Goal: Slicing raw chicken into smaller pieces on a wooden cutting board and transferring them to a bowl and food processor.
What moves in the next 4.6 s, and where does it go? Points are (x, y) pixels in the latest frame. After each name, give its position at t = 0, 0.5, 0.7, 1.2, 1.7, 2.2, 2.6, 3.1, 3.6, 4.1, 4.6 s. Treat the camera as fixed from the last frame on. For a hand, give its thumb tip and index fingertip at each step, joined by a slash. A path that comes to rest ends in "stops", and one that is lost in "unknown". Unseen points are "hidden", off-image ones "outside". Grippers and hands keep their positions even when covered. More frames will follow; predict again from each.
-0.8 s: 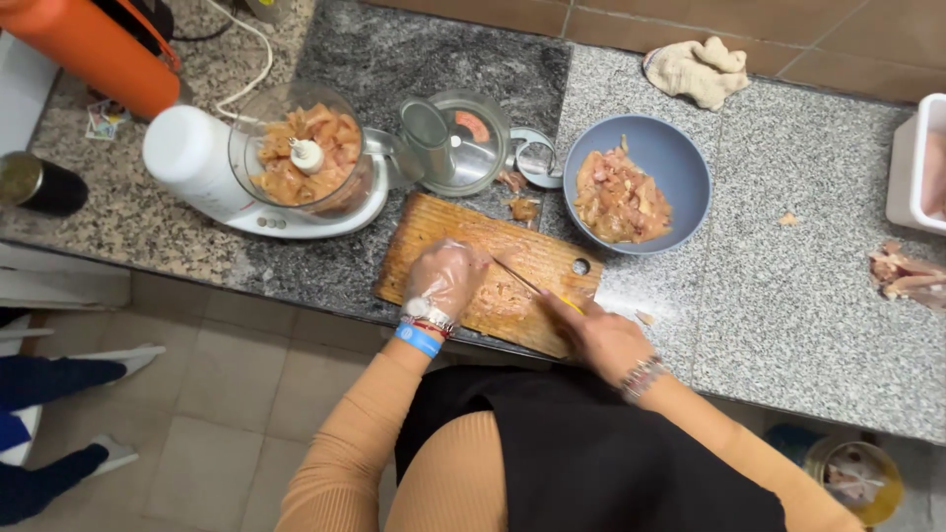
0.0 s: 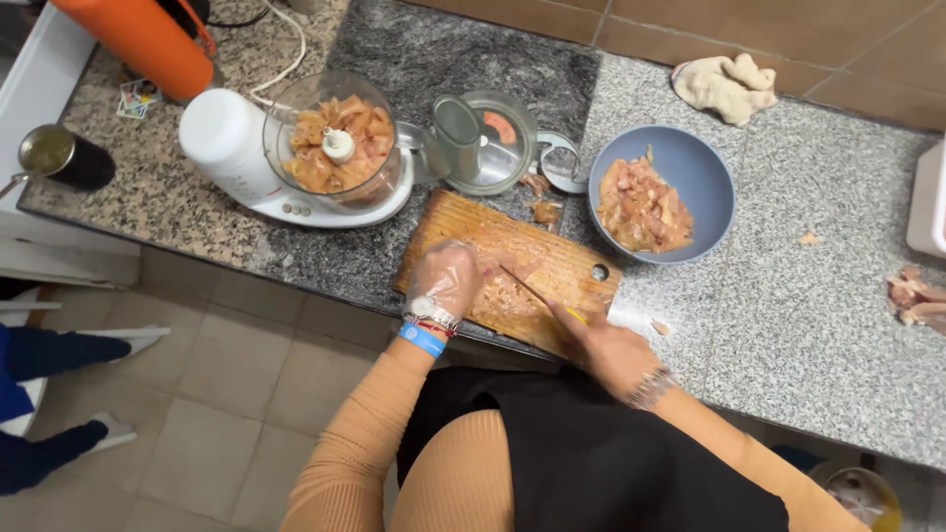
yellow-handled knife: (548, 303) (537, 293) (531, 289) (557, 306) (579, 323) (547, 308) (550, 312) (525, 279) (523, 296) (533, 309) (638, 310)
small batch of raw chicken pieces: (495, 269) (503, 261) (504, 260) (517, 263) (531, 265) (531, 265) (531, 265) (531, 265) (503, 262) (516, 264) (548, 271)
left hand: (481, 267)/(469, 264) (486, 262)/(480, 248) (487, 266)/(482, 260) (491, 278)/(475, 248) (499, 264)/(493, 272) (501, 288)/(487, 285) (498, 276)/(486, 284) (472, 278)/(448, 274) (473, 264)/(459, 262) (468, 250)/(461, 260) (560, 290)/(538, 276)
right hand: (582, 344)/(554, 298) (548, 327)/(539, 287) (537, 318)/(525, 282) (576, 345)/(559, 301) (607, 363)/(586, 319) (565, 345)/(550, 304) (573, 346)/(552, 305) (550, 317)/(524, 277) (540, 331)/(521, 292) (552, 348)/(530, 305) (643, 353)/(639, 302)

